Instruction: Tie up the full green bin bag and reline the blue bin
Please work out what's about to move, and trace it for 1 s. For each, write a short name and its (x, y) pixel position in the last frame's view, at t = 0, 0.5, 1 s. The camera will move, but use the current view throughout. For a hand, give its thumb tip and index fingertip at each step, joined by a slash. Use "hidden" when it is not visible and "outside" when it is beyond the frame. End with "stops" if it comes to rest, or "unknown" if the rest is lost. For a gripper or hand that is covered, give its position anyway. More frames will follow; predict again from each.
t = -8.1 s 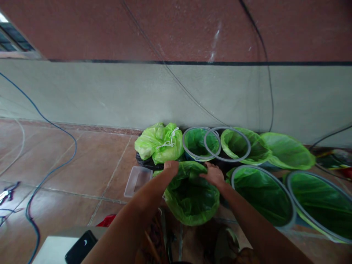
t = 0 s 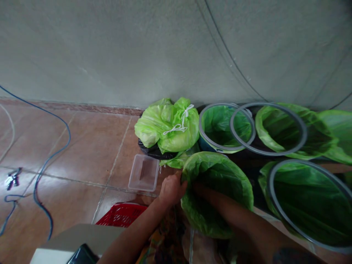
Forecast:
left hand: (185, 182)/(181, 178) (186, 176)/(184, 162) (182, 174)/(181, 164)

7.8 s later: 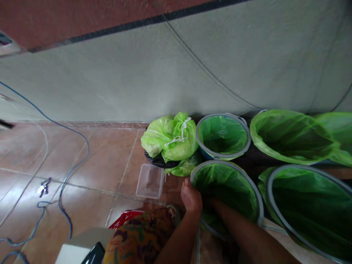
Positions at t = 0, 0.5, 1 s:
green bin liner: (227, 192) (222, 199) (218, 197)

